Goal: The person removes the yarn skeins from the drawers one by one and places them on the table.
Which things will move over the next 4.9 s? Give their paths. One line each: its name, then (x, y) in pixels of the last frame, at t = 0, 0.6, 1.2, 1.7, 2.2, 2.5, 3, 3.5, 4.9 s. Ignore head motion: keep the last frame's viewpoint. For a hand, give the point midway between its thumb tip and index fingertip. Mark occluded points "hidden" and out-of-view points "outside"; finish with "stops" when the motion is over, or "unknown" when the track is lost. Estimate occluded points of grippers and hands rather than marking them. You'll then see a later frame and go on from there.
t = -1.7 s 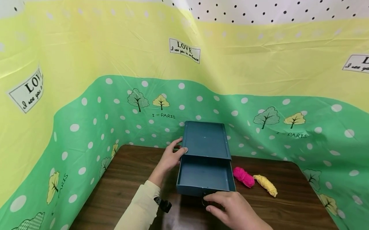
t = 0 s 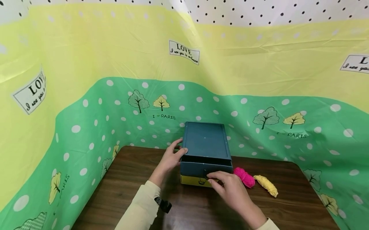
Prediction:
middle blue drawer with ring handle: hidden (203, 174) (203, 174) (203, 174) (203, 174) (203, 174) (203, 174) (204, 178) (203, 186)
right hand: (213, 181) (213, 174) (214, 170) (214, 179) (210, 184) (208, 185) (209, 186) (209, 192) (210, 208)

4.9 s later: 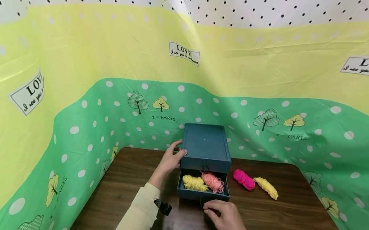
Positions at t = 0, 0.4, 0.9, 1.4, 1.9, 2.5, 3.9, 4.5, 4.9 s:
right hand: (209, 211) (209, 216) (210, 219) (210, 218) (214, 209) (217, 193) (211, 188) (212, 187) (215, 184)

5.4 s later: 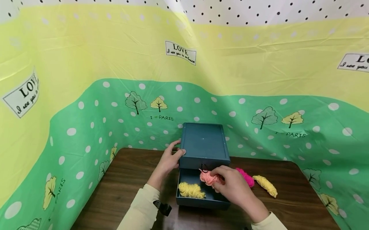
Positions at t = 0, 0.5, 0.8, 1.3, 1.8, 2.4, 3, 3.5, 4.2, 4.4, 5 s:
peach yarn skein: (210, 179) (221, 179) (228, 181) (239, 184) (237, 189) (236, 189) (236, 189) (241, 195) stops
right hand: (217, 182) (230, 182) (238, 182) (248, 184) (247, 189) (248, 191) (247, 190) (246, 184) (235, 180) (229, 180) (211, 189)

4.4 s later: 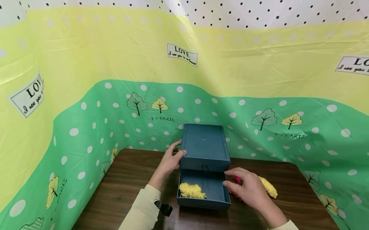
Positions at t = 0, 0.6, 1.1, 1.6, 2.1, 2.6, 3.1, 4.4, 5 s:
fluffy yellow yarn skein: (193, 191) (193, 191) (193, 191) (191, 191) (192, 191) (195, 190) (198, 189) (216, 184) (230, 181)
right hand: (229, 180) (212, 190) (205, 191) (197, 193) (197, 194) (203, 191) (206, 189) (224, 184) (240, 183)

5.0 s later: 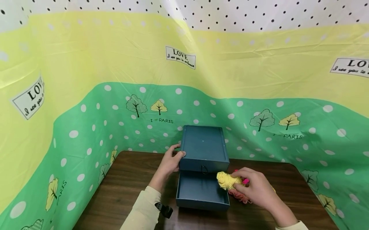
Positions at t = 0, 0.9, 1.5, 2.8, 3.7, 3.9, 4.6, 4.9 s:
fluffy yellow yarn skein: (229, 181) (250, 186) (257, 193) (260, 198) (265, 199) stops
right hand: (238, 183) (258, 188) (266, 194) (268, 199) (257, 192) (254, 192) (240, 197) (232, 205)

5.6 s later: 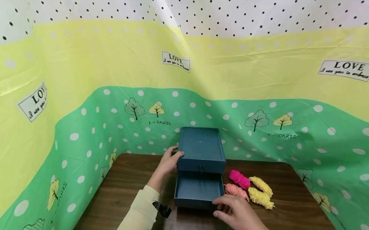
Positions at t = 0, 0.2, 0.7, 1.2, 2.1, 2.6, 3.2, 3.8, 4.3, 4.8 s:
middle blue drawer with ring handle: (200, 192) (200, 192) (200, 192) (200, 192) (200, 190) (200, 187) (200, 184) (200, 178) (200, 175) (199, 175)
right hand: (219, 211) (216, 214) (209, 220) (206, 222) (204, 213) (204, 206) (205, 197) (205, 189) (205, 184) (206, 183)

